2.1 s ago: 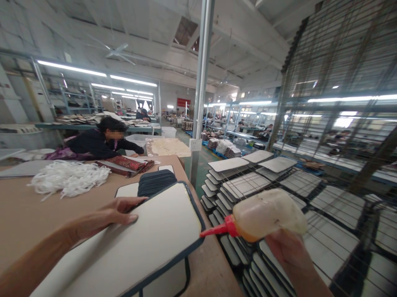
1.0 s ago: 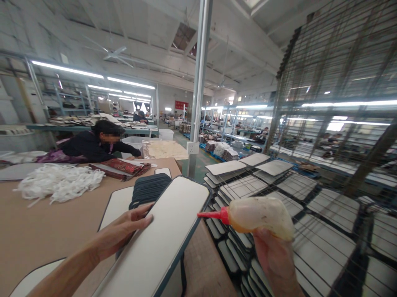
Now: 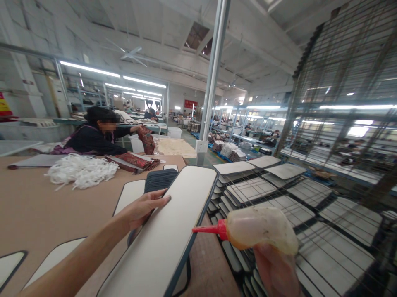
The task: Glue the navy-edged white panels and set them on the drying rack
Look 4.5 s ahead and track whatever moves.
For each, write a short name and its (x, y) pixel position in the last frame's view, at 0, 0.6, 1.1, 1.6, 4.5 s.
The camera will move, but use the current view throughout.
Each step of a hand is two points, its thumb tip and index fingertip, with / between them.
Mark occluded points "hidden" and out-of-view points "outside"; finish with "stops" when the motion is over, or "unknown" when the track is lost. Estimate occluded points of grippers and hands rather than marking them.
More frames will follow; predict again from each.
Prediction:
glue squeeze bottle with red nozzle: (254, 229) (253, 241) (254, 235) (255, 228) (228, 241)
navy-edged white panel: (166, 233) (166, 231) (167, 227) (174, 224) (176, 225)
left hand: (174, 197)/(174, 190) (178, 191)/(180, 188) (178, 186)/(177, 183) (182, 186)/(178, 180) (172, 209)/(177, 188)
right hand: (259, 234)/(262, 212) (259, 251)/(264, 225) unknown

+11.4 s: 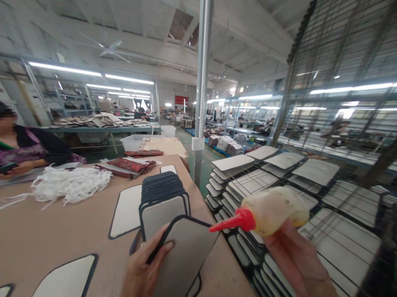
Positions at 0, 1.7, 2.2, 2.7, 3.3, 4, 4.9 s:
glue squeeze bottle with red nozzle: (268, 211) (288, 224) (281, 223) (280, 228) (279, 235) (276, 237) (276, 229)
navy-edged white panel: (177, 264) hidden outside outside outside outside (149, 263)
right hand: (282, 212)/(274, 193) (302, 229)/(288, 196) (298, 231)/(282, 202) (293, 239)/(279, 208) (291, 245)/(275, 218) (285, 247)/(278, 228) (281, 237)/(285, 210)

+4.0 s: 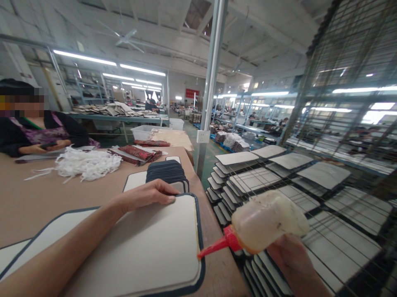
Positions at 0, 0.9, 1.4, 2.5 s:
glue squeeze bottle with red nozzle: (264, 222) (266, 217) (263, 212) (258, 199)
navy-edged white panel: (112, 249) (149, 230) (156, 227) (160, 228)
left hand: (177, 202)/(183, 207) (171, 186)/(173, 181) (170, 189)/(171, 183) (170, 190)/(170, 186)
right hand: (270, 230)/(267, 215) (269, 223)/(278, 201) (264, 217)/(277, 197) (262, 202)/(273, 184)

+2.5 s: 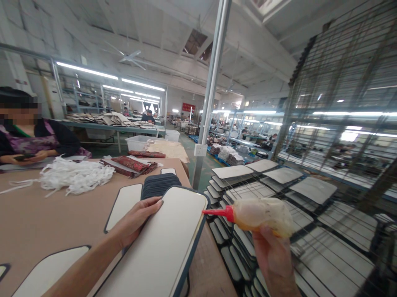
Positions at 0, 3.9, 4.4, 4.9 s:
glue squeeze bottle with red nozzle: (257, 215) hidden hidden (256, 224)
navy-edged white panel: (158, 249) (151, 229) (158, 214) (170, 210)
left hand: (170, 206)/(169, 202) (155, 167)/(157, 169) (145, 164)/(148, 165) (152, 164)/(153, 161)

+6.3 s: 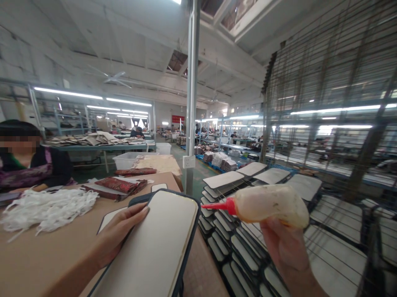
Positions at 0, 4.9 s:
glue squeeze bottle with red nozzle: (265, 205) (243, 226)
right hand: (266, 211)/(272, 190) (249, 232)/(244, 213)

